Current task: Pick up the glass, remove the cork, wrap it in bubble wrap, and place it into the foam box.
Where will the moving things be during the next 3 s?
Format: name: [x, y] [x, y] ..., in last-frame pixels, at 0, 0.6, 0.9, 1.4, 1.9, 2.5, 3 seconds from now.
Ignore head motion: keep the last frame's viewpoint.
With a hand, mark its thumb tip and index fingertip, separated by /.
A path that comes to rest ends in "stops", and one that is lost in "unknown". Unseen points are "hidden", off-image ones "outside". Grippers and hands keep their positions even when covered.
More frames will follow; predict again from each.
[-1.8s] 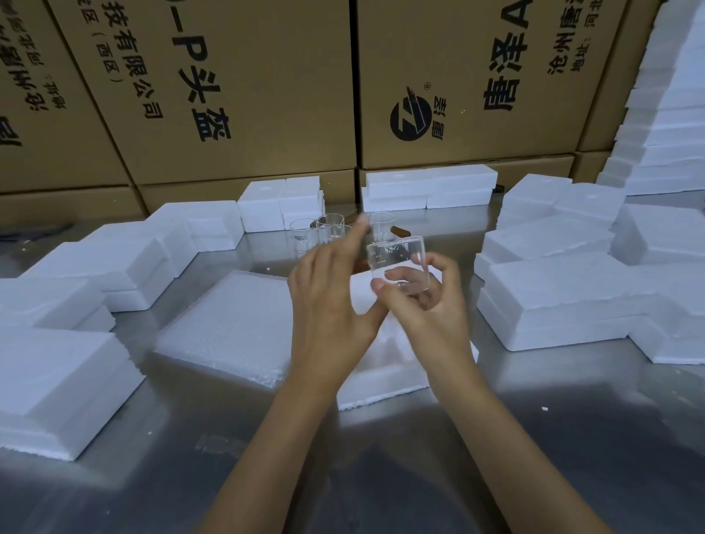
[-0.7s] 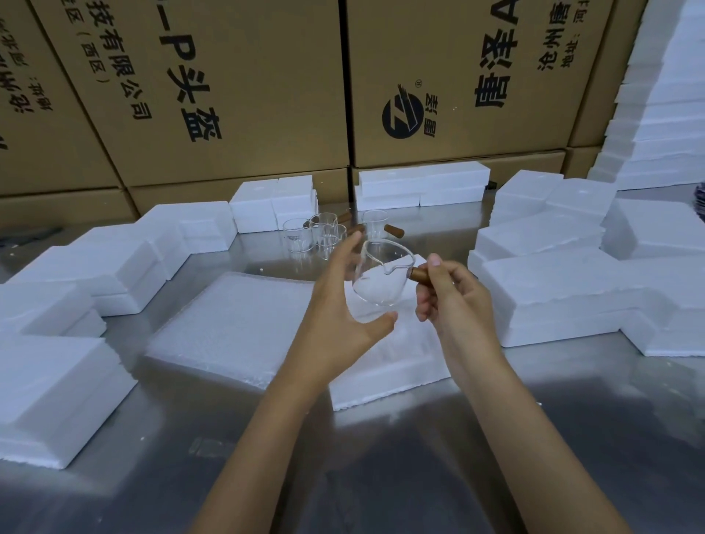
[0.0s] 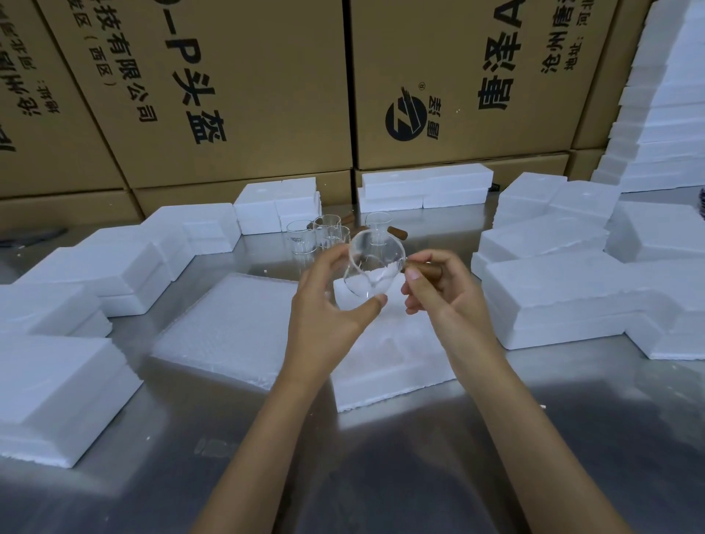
glass cup with wooden handle: [374, 264] [374, 266] [397, 256] [402, 249] [364, 278] [383, 271] [384, 265]
bubble wrap pouch: [233, 326] [233, 326] [233, 326] [270, 294] [314, 296] [321, 270] [362, 295]
left hand: [386, 295]/[356, 244] [388, 268]/[366, 253] [298, 286]/[302, 286] [286, 288]/[290, 290] [302, 273]/[309, 271] [339, 267]/[344, 272] [325, 266]/[339, 269]
right hand: [408, 272]/[409, 264] [398, 281]/[382, 304] [415, 276]/[407, 288] [420, 273]/[415, 280] [386, 296]/[389, 302] [406, 279]/[398, 301] [404, 279]/[390, 294]

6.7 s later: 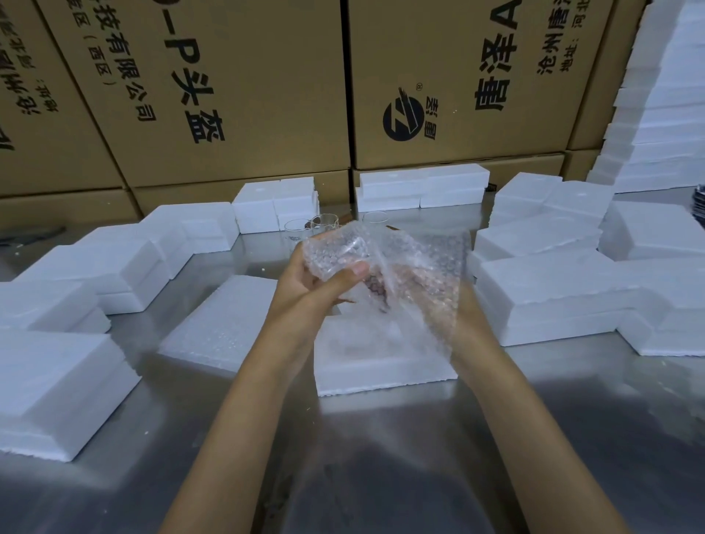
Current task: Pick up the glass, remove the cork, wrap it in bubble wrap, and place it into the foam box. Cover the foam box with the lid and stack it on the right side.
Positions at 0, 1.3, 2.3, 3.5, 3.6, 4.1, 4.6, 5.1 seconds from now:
glass cup with wooden handle: [369, 270] [387, 289] [406, 405] [405, 431] [410, 422] [335, 295] [350, 324] [348, 322]
bubble wrap pouch: [391, 281] [396, 261] [409, 390] [408, 420] [416, 408] [345, 291] [363, 322] [357, 321]
left hand: [366, 266]/[342, 236] [412, 299]/[384, 258] [421, 388]/[401, 354] [431, 447]/[411, 424] [438, 440]/[412, 427] [351, 307]/[328, 273] [352, 334]/[345, 296] [326, 320]/[340, 288]
right hand: [397, 270]/[381, 259] [402, 285]/[408, 285] [424, 393]/[421, 386] [447, 413]/[423, 400] [457, 401]/[435, 375] [464, 367]/[456, 332] [432, 386]/[420, 345] [426, 301]/[396, 233]

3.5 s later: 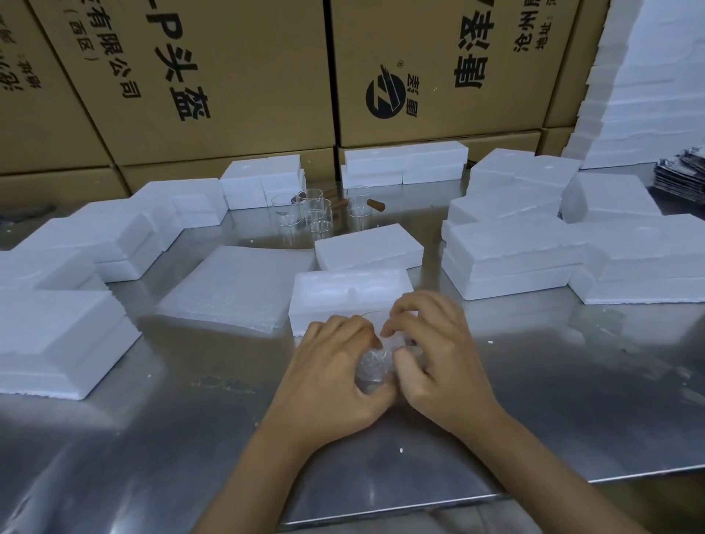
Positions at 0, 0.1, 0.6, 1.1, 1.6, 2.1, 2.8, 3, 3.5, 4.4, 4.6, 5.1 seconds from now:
glass cup with wooden handle: [374, 361] [378, 353] [315, 252] [330, 282] [328, 279] [328, 279] hidden hidden hidden hidden hidden hidden
bubble wrap pouch: [377, 352] [383, 342] [324, 248] [342, 279] [336, 278] [336, 278] hidden hidden hidden hidden hidden hidden
white foam box base: [351, 299] [351, 299] [351, 299] [351, 299] [351, 299] [351, 299] [351, 299] [351, 299] [351, 299] [519, 347] [536, 340] [523, 343]
white foam box lid: [369, 248] [369, 248] [369, 248] [369, 248] [369, 248] [356, 202] [349, 271] [351, 273] [360, 282] [527, 299] [539, 290] [544, 295]
left hand: [395, 373]/[380, 357] [402, 366]/[380, 358] [330, 263]/[308, 232] [332, 290]/[326, 257] [307, 276]/[320, 249] [282, 250]/[302, 236] [295, 267]/[296, 247] [294, 266]/[292, 243] [314, 275]/[320, 256] [494, 295]/[435, 245] [513, 284]/[452, 240] [416, 245]/[400, 223]
right hand: [409, 344]/[390, 336] [418, 334]/[399, 314] [427, 311]/[421, 282] [402, 331]/[392, 296] [401, 263]/[374, 203] [375, 229]/[372, 171] [370, 297]/[360, 245] [369, 298]/[362, 247] [371, 307]/[370, 249] [461, 342]/[454, 249] [483, 338]/[463, 247] [398, 278]/[390, 224]

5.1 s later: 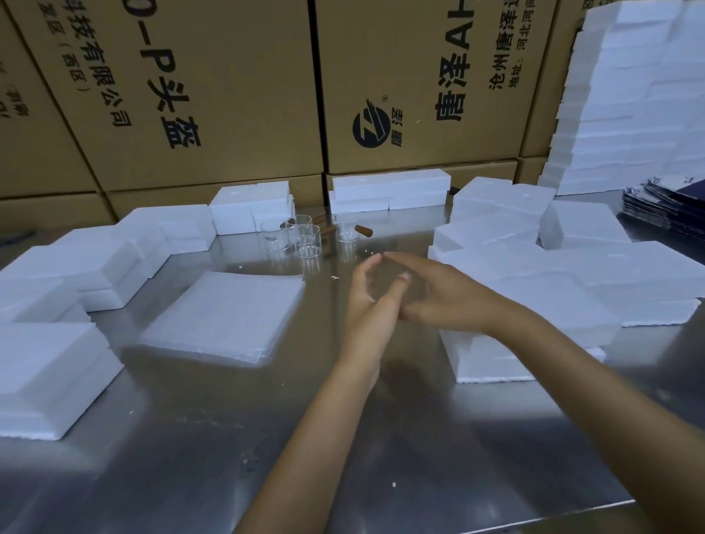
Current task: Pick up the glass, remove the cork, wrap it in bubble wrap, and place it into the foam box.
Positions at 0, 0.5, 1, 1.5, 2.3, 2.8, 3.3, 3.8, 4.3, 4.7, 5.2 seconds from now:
white foam box base: [273, 217] [273, 217] [273, 217] [286, 214] [304, 179] [349, 348] [347, 328] stops
white foam box lid: [271, 195] [271, 195] [271, 195] [280, 193] [289, 164] [345, 309] [347, 264] [361, 278] stops
glass cup with wooden handle: [308, 241] [308, 241] [308, 241] [308, 241] [308, 241] [308, 241] [308, 241] [308, 241] [306, 242] [290, 228] [314, 239]
left hand: [404, 274]/[388, 252] [253, 231]/[256, 225] [249, 209]/[258, 217] [260, 200]/[266, 212] [279, 165]/[266, 175] [299, 295]/[306, 302] [291, 258]/[305, 261] [313, 265]/[308, 266] [299, 270]/[305, 265] [298, 249]/[263, 214] [327, 250]/[294, 229]
right hand: [387, 306]/[378, 253] [306, 215]/[310, 202] [279, 186]/[288, 183] [289, 190]/[302, 199] [295, 167]/[305, 173] [354, 284]/[372, 285] [357, 291]/[343, 231] [341, 247]/[342, 241] [311, 246]/[309, 245] [301, 228]/[295, 226] [310, 276]/[333, 231]

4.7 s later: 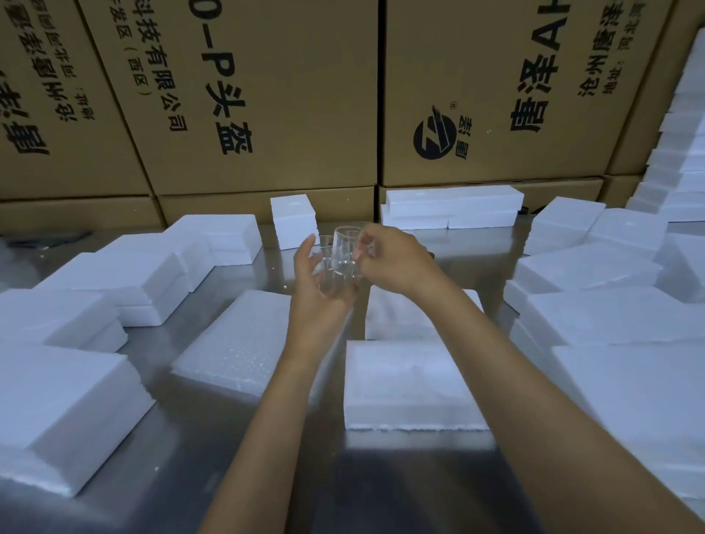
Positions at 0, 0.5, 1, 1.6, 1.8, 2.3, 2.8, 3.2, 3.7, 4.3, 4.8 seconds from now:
glass cup with wooden handle: [349, 252] [384, 273] [403, 278] [418, 281] [409, 294] [392, 294] [404, 298] [401, 295] [399, 286] [390, 286] [413, 277]
left hand: [358, 279]/[320, 235] [403, 291]/[359, 259] [410, 320]/[376, 255] [416, 302]/[342, 236] [428, 324]/[384, 255] [416, 315]/[374, 259] [399, 321]/[385, 269] [411, 321]/[375, 264] [420, 303]/[392, 270] [393, 287]/[376, 264] [314, 308]/[317, 301]
right hand: [363, 254]/[357, 252] [379, 322]/[411, 267] [410, 292]/[400, 283] [408, 293]/[418, 277] [431, 290]/[383, 295] [396, 305]/[398, 288] [452, 274]/[440, 293] [443, 290]/[436, 289] [439, 293]/[431, 293] [417, 306]/[405, 316] [434, 301]/[420, 313]

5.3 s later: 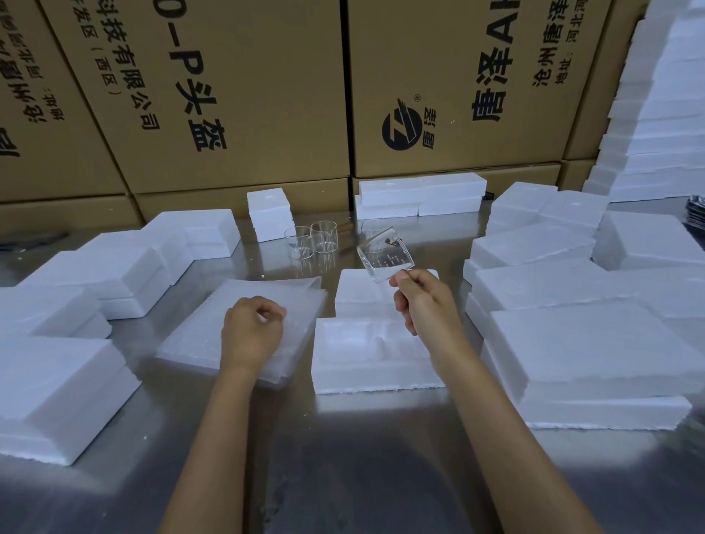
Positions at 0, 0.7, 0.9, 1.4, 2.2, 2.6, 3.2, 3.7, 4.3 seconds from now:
glass cup with wooden handle: [386, 254] [337, 280] [357, 266] [359, 281] [386, 260] [375, 268] [365, 283] [335, 285] [316, 271]
bubble wrap pouch: [242, 324] [307, 292] [320, 287] [344, 286] [380, 264] [367, 275] [374, 294] [358, 295] [347, 246]
left hand: [273, 311]/[284, 314] [296, 266]/[301, 265] [327, 276]/[332, 276] [342, 277]/[352, 275] [373, 302]/[385, 295] [307, 262]/[314, 240] [330, 257]/[332, 243] [325, 255]/[319, 251] [296, 250]/[305, 241]
right hand: [400, 277]/[389, 287] [356, 296]/[359, 307] [376, 279]/[363, 295] [359, 299]/[353, 315] [373, 281]/[358, 284] [364, 297]/[344, 288] [385, 301]/[375, 302] [357, 304]/[345, 311] [341, 283]/[335, 284]

